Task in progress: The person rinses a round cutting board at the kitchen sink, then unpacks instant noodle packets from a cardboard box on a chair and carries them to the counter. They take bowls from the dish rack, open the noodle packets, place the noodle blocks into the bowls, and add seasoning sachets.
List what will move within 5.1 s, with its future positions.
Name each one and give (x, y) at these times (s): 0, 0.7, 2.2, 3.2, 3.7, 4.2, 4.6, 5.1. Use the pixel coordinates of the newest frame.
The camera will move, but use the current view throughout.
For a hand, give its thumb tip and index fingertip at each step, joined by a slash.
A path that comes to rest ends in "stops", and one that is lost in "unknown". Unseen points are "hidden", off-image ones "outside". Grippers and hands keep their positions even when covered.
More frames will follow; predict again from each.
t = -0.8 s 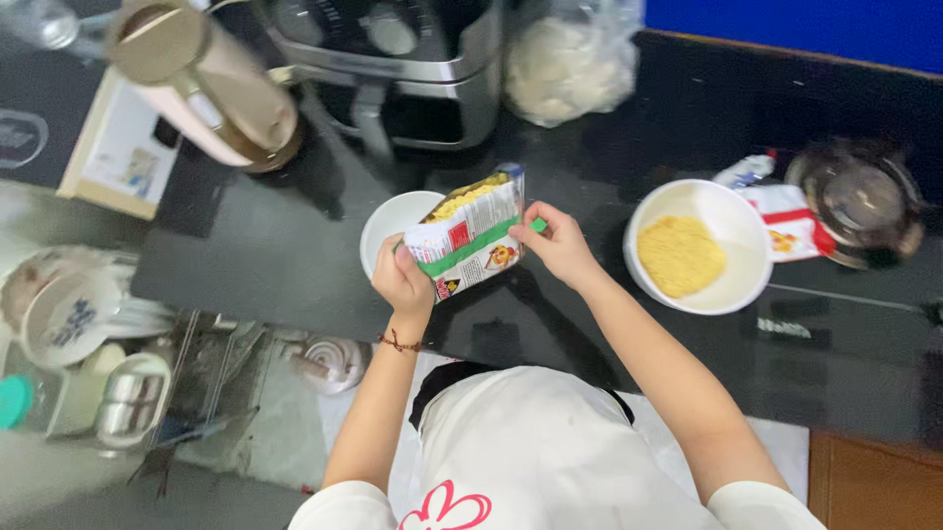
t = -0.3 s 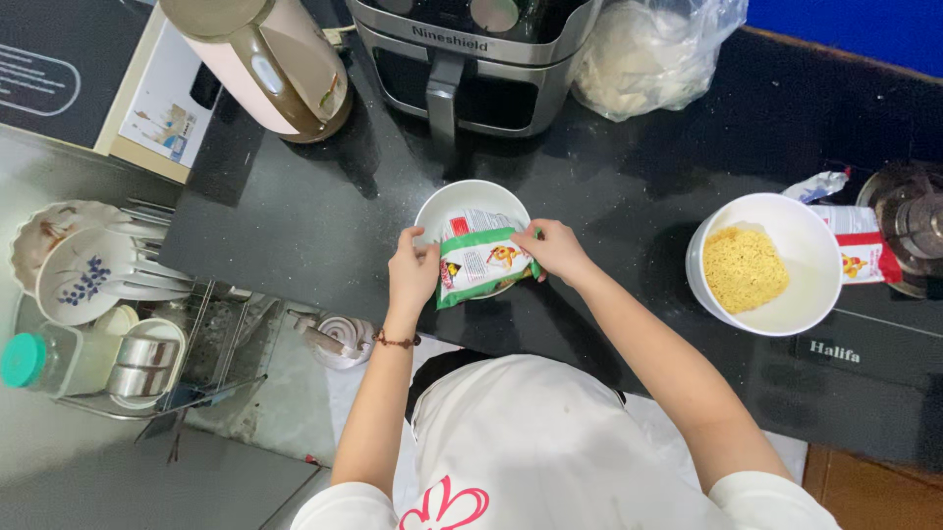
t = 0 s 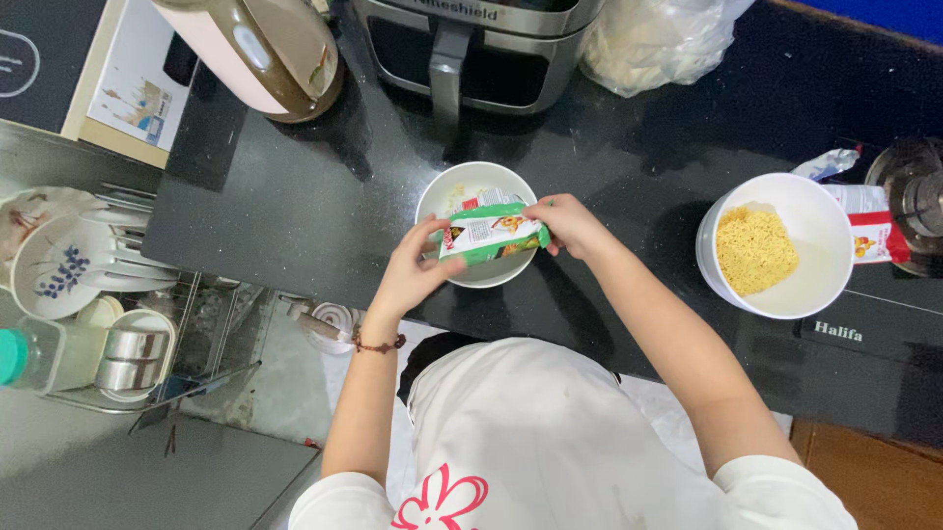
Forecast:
green noodle packet: (489, 234) (472, 199) (505, 172) (471, 186) (464, 209) (476, 207) (494, 189) (721, 208)
dry noodle block: hidden hidden (471, 209) (461, 241) stops
purple and brown seasoning sachets: hidden (491, 242) (485, 272) stops
left hand: (461, 264)/(449, 223) (452, 202)/(437, 185) (467, 186)/(471, 147) (414, 129)/(418, 124) (398, 129)/(404, 130) (409, 126)/(414, 126) (454, 173)/(443, 143) (524, 224)/(524, 206)
right hand: (526, 208)/(525, 220) (530, 185)/(539, 170) (554, 181)/(569, 161) (513, 203)/(525, 193) (499, 233)/(502, 203) (534, 203)/(527, 195) (498, 205)/(505, 201) (697, 245)/(690, 229)

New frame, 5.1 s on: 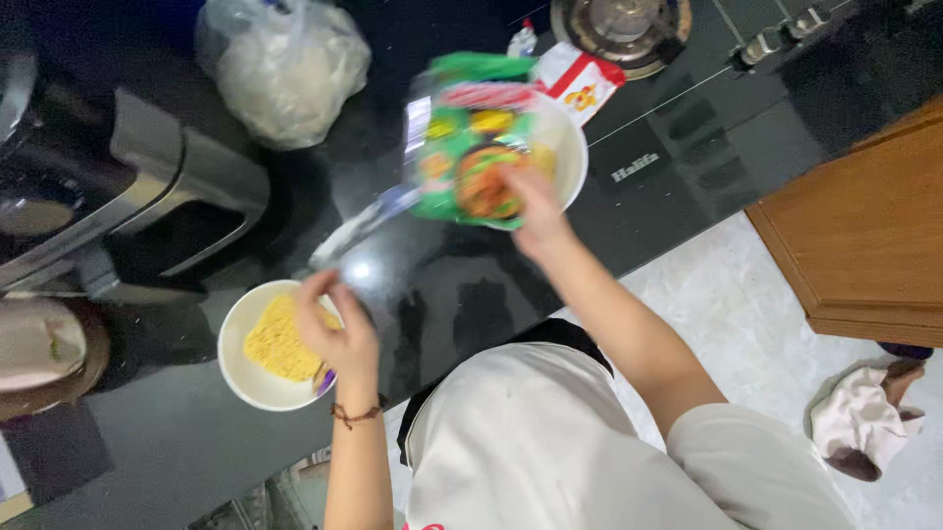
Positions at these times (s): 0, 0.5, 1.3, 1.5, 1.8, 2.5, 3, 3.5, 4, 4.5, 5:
green noodle packet: (474, 143) (626, 145) (576, 104) stops
dry noodle block: (287, 337) (287, 337) (287, 337) (287, 337) (287, 337) (287, 337) (303, 303) (321, 298) (312, 292) (317, 302) (304, 302)
purple and brown seasoning sachets: (323, 378) (323, 378) (323, 378) (323, 378) (305, 335) (258, 320) (338, 227) (347, 230) (350, 231) (349, 237) (319, 270)
large white bowl with noodles: (548, 155) (497, 160) (416, 157) stops
left hand: (342, 285)/(329, 272) (457, 217)/(443, 207) (298, 281)/(286, 274) (316, 336)/(296, 331) (353, 333)/(343, 325) (291, 303)/(294, 305) (366, 326)/(310, 270) (368, 318)/(304, 254) (335, 305)/(294, 252) (361, 316)/(317, 256) (334, 276)/(333, 266)
right hand: (506, 171)/(497, 160) (635, 165)/(635, 155) (500, 121)/(500, 77) (433, 174)/(420, 158) (379, 225)/(366, 219) (350, 291)/(329, 269) (386, 214)/(381, 214) (394, 216)/(387, 217) (397, 216)/(391, 218) (396, 223)/(393, 230) (378, 247)/(378, 258)

